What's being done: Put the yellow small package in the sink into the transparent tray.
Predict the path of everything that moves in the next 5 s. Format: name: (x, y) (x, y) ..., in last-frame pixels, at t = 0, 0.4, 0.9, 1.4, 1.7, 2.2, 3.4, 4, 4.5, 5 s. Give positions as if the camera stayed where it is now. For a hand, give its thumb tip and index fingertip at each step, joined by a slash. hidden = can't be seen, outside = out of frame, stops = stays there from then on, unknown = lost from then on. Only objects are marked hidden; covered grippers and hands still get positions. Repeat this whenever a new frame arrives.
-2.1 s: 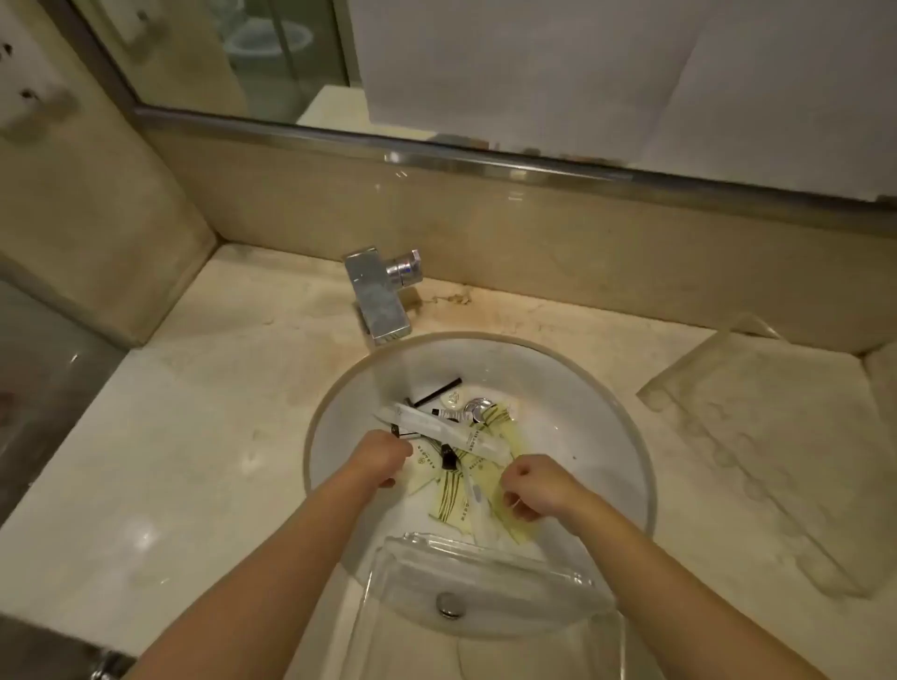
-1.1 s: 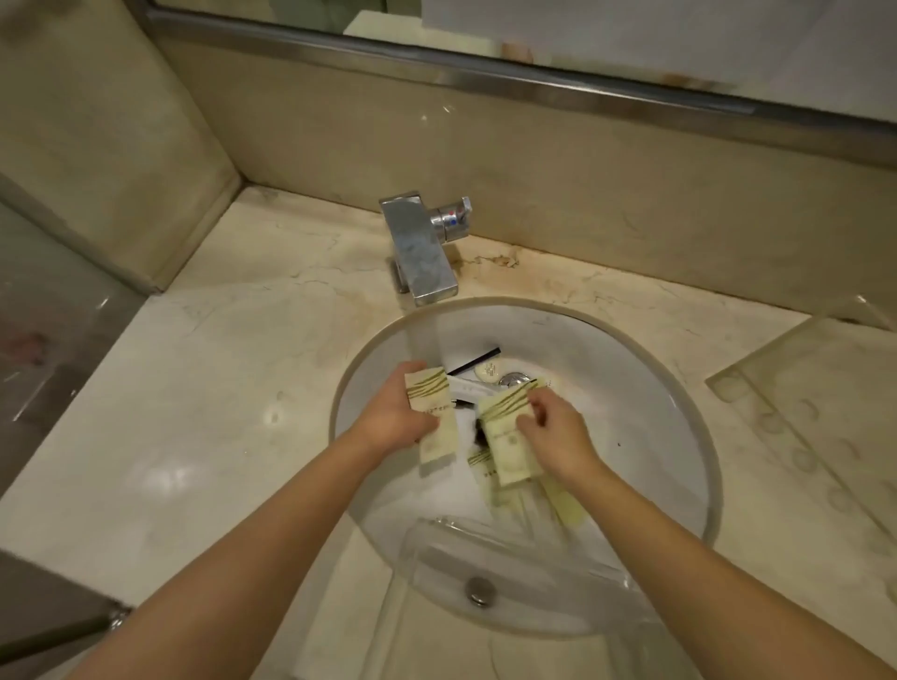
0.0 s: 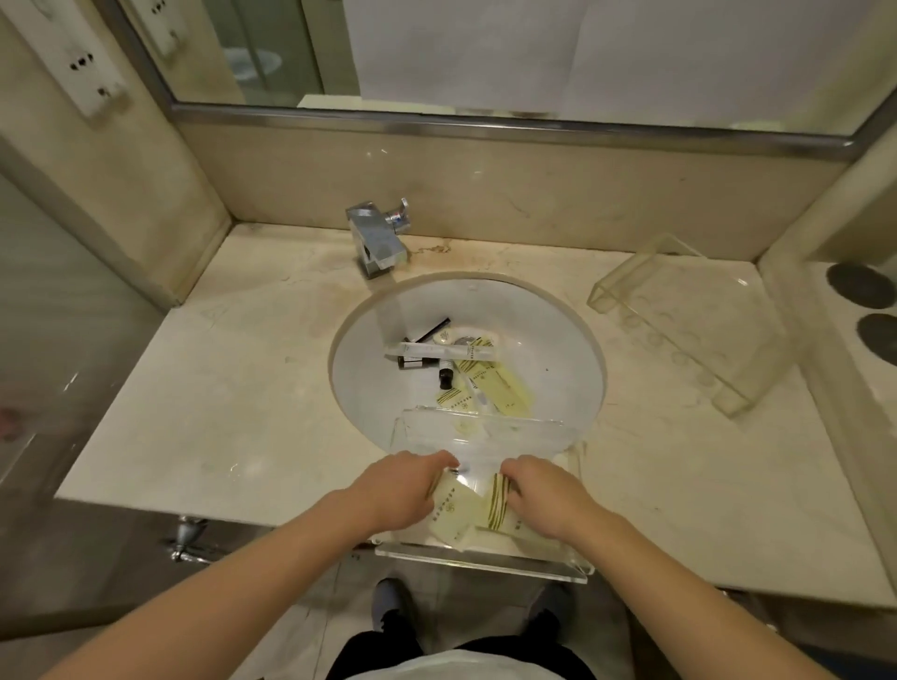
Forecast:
square yellow packet: (455, 509) (453, 519) (442, 524) (432, 528) (432, 528) (432, 528) (432, 528) (432, 528) (432, 528) hidden
square yellow packet: (503, 509) (495, 525) (486, 525) (519, 535) (519, 535) (519, 535) (519, 535) (519, 535) (519, 535) hidden
square yellow packet: (457, 402) (457, 402) (457, 402) (457, 402) (457, 402) (473, 408) (482, 422) (461, 374) (435, 438) (446, 522)
square yellow packet: hidden hidden hidden hidden hidden (469, 388) (497, 392) (514, 364) (510, 464) (518, 533)
left hand: (429, 491)/(457, 461) (433, 508)/(444, 471) (437, 498)/(462, 458) (426, 372)/(430, 378) (441, 393)/(437, 406) (472, 394)/(466, 401) (468, 420)/(459, 411) (435, 364)/(446, 362) (412, 426)/(425, 415) (433, 495)/(446, 483)
right hand: (507, 486)/(502, 495) (496, 504)/(486, 491) (472, 507)/(481, 477) (491, 379)/(481, 380) (470, 414)/(456, 411) (483, 400)/(475, 384) (500, 372)/(489, 355) (513, 339)/(510, 339) (502, 449)/(498, 445) (512, 536)/(504, 493)

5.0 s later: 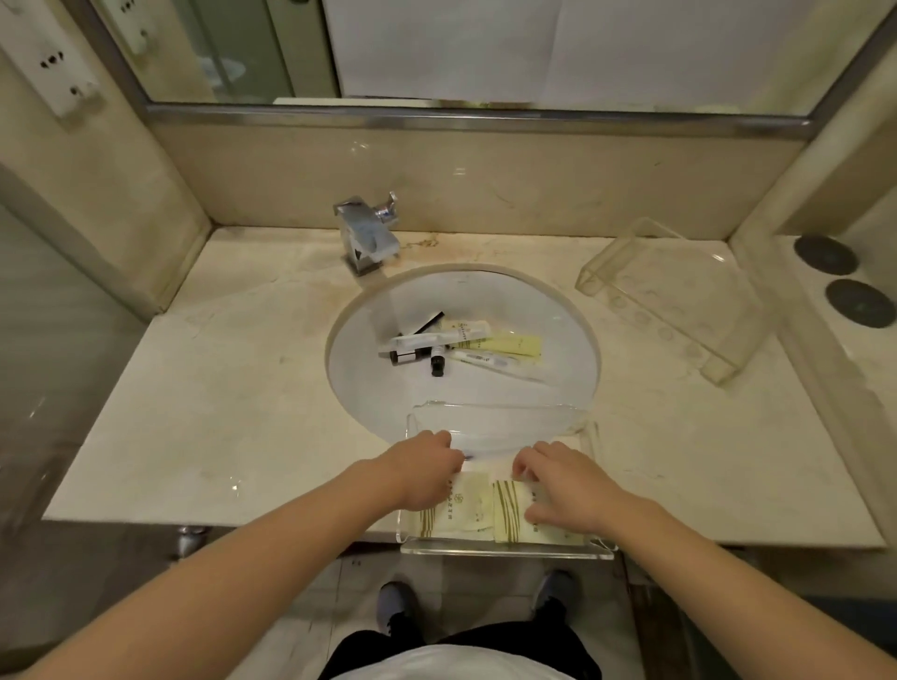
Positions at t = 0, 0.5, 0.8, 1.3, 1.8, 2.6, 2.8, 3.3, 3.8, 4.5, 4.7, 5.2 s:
long yellow packet: hidden hidden hidden hidden hidden hidden hidden (467, 397) (455, 392) (445, 321) (460, 363) (485, 471)
long yellow packet: (505, 344) (505, 344) (505, 344) (505, 344) (505, 344) (487, 368) (480, 376) (491, 384) (498, 373) (491, 338) (503, 372) (501, 446)
left hand: (444, 479)/(454, 468) (456, 492)/(466, 470) (456, 486)/(451, 474) (458, 364)/(454, 368) (450, 366)/(447, 372) (469, 364)/(472, 368) (469, 373)/(480, 373) (467, 383)/(462, 375) (452, 384)/(446, 381) (466, 347)/(476, 326) (441, 337)/(438, 329) (422, 440)/(437, 440)
right hand: (525, 512)/(513, 472) (516, 522)/(508, 471) (512, 514)/(505, 474) (517, 373)/(515, 380) (514, 361)/(510, 352) (485, 358)/(488, 352) (478, 371)/(484, 367) (485, 384)/(481, 378) (498, 378)/(499, 371) (491, 343)/(492, 342) (505, 378)/(515, 376) (525, 452)/(528, 455)

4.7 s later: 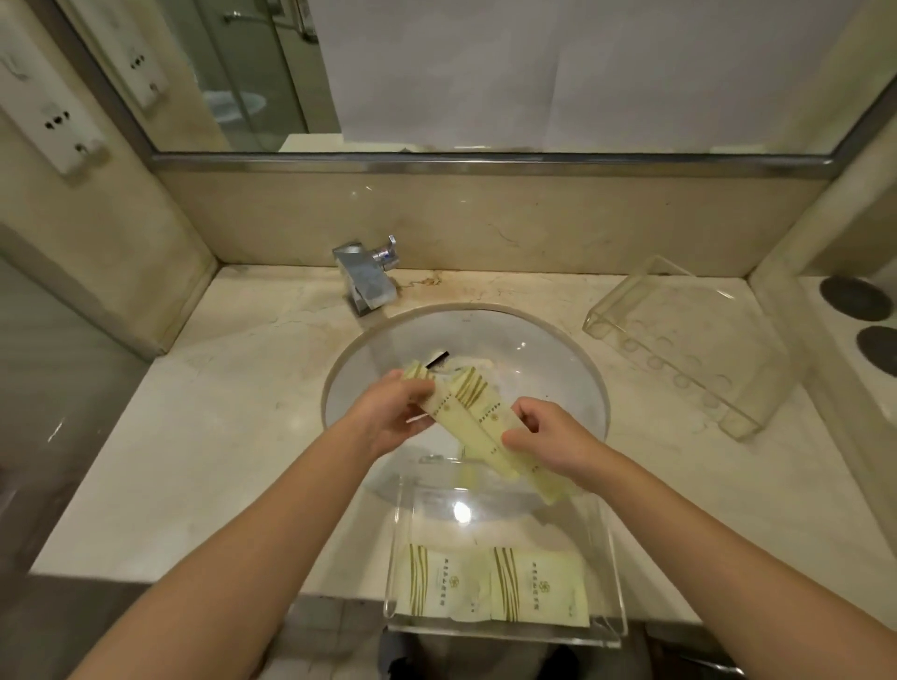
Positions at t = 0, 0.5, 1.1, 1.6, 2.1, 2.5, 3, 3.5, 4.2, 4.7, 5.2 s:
long yellow packet: (457, 418) (483, 533) stops
long yellow packet: (502, 429) (500, 507) (463, 497) (470, 499) (488, 500) stops
long yellow packet: (467, 474) (467, 474) (467, 474) (467, 474) (467, 474) (467, 474) (474, 420) (476, 420) (469, 421) (468, 432) (458, 411)
long yellow packet: hidden hidden hidden hidden (504, 430) (504, 430) (504, 430) hidden hidden (480, 437) (476, 417)
long white package: (494, 415) (494, 415) (494, 415) (494, 415) (494, 415) (494, 415) (498, 420) (488, 432) (486, 427) (496, 428) (495, 413)
left hand: (437, 390)/(434, 382) (416, 499)/(432, 497) (413, 476)/(416, 468) (405, 487)/(409, 489) (436, 421)/(435, 426) (468, 432)/(465, 435) (486, 443)/(478, 446) (487, 444)/(483, 451) (474, 440)/(482, 438) (484, 420)/(476, 424) (469, 416)/(457, 406)
right hand: (504, 436)/(514, 435) (526, 515)/(527, 521) (485, 488)/(473, 474) (524, 515)/(509, 505) (536, 436)/(532, 442) (520, 439)/(525, 440) (512, 443)/(513, 448) (509, 442)/(502, 436) (477, 419)/(471, 427) (490, 442)/(483, 437) (504, 402)/(513, 416)

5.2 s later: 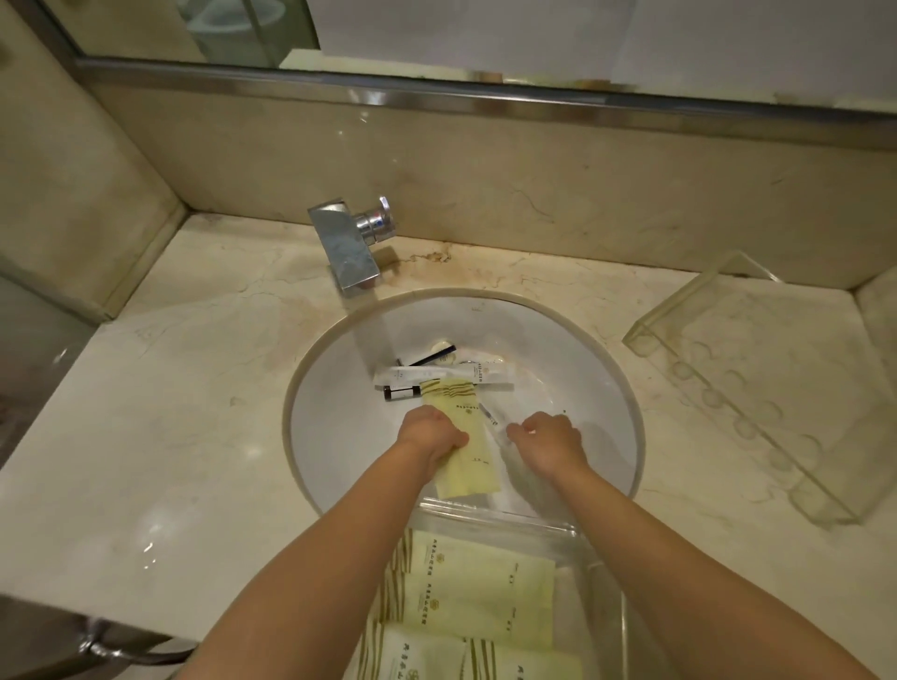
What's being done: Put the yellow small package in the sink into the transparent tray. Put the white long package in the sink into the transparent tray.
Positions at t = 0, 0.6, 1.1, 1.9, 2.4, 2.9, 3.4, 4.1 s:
long yellow packet: (447, 446) (430, 449) (419, 433) hidden hidden hidden hidden hidden
long yellow packet: (474, 440) (476, 439) (471, 454) (469, 556) (447, 557) (461, 562) stops
long white package: (499, 432) hidden hidden (493, 427) (493, 427) (493, 427) (493, 427) (497, 413)
left hand: (465, 439)/(451, 428) (435, 442)/(414, 413) (453, 479)/(419, 447) (378, 582)/(388, 536) (382, 531)/(377, 513) (385, 509)/(376, 510) (377, 435)/(367, 442) (405, 417)/(411, 406)
right hand: (511, 425)/(519, 443) (469, 452)/(460, 430) (456, 485)/(466, 469) (506, 580)/(505, 589) (475, 564)/(469, 529) (500, 516)/(511, 519) (500, 477)/(499, 468) (512, 450)/(512, 446)

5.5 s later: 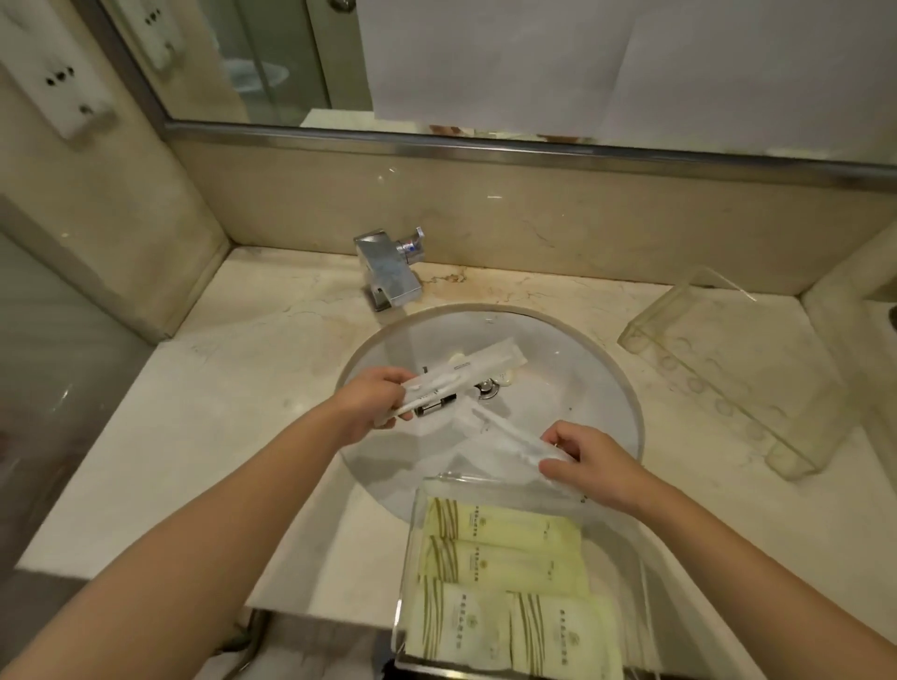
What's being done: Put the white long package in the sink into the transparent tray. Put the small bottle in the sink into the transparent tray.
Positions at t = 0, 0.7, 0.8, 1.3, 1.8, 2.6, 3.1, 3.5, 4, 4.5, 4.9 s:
long white package: (455, 376) (473, 443) (472, 449) (522, 508) (528, 537) (512, 531) (507, 522) (494, 522) (511, 521) stops
long white package: (519, 440) (496, 527) (498, 536) (517, 599) (517, 599) (517, 599) (517, 599) (493, 566) (504, 550) stops
left hand: (392, 404)/(423, 394) (426, 502)/(452, 460) (432, 510)/(459, 469) (443, 513)/(477, 505) (457, 533)/(469, 525) (446, 523)/(438, 493) (447, 530)/(422, 494) (451, 534)/(424, 494) (435, 439)/(416, 451) (427, 417)/(420, 415) (429, 407)/(424, 388)
right hand: (542, 466)/(544, 460) (548, 543)/(530, 513) (536, 531)/(530, 492) (592, 489)/(592, 490) (596, 548)/(601, 554) (585, 527)/(583, 518) (586, 543)/(593, 524) (548, 548)/(562, 546) (533, 451)/(531, 453) (484, 443)/(479, 427) (465, 437)/(457, 416)

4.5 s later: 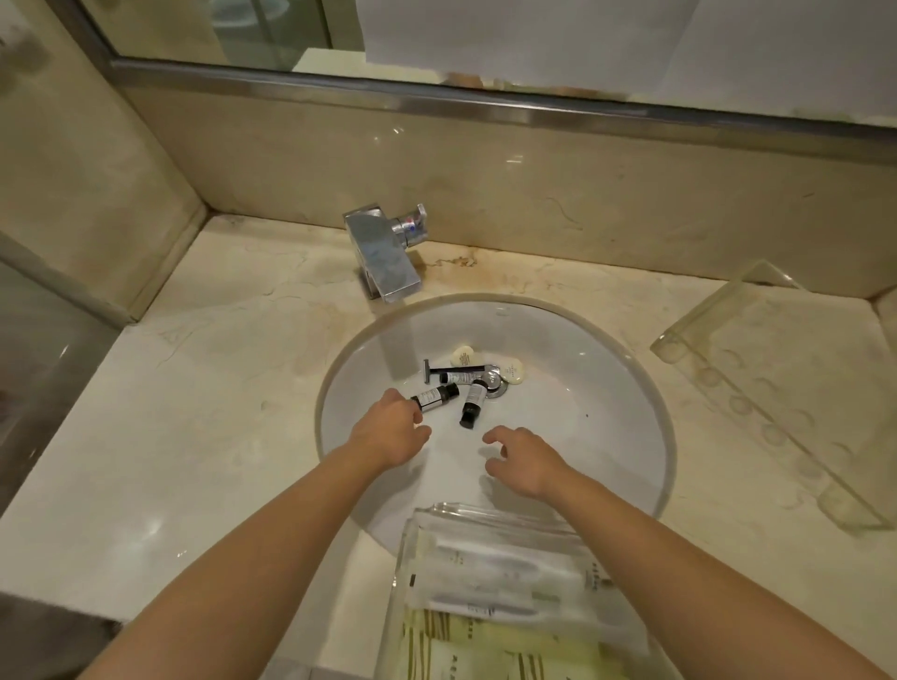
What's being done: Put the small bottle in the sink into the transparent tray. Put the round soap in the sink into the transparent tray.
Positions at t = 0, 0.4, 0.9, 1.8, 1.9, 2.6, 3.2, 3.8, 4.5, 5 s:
small bottle with black cap: (433, 400) (436, 396) (443, 414) (449, 436) (450, 445) (458, 564) (442, 653) (455, 638) (438, 627) hidden
small bottle with black cap: (474, 404) (474, 404) (494, 417) (507, 431) (511, 435) (529, 537) (524, 655) (515, 648) (524, 664) hidden
left hand: (424, 426)/(418, 420) (428, 408)/(425, 384) (431, 420)/(424, 406) (436, 446)/(439, 436) (440, 453)/(439, 440) (461, 585)/(452, 552) (435, 654)/(445, 631) (452, 643)/(459, 605) (460, 492)/(446, 485) (449, 386)/(446, 367)
right hand: (488, 460)/(483, 437) (467, 445)/(459, 419) (513, 449)/(512, 437) (513, 434)/(496, 425) (512, 438)/(498, 433) (516, 560)/(520, 548) (510, 668)/(516, 627) (508, 676)/(513, 646) (526, 501)/(521, 494) (516, 415)/(514, 390)

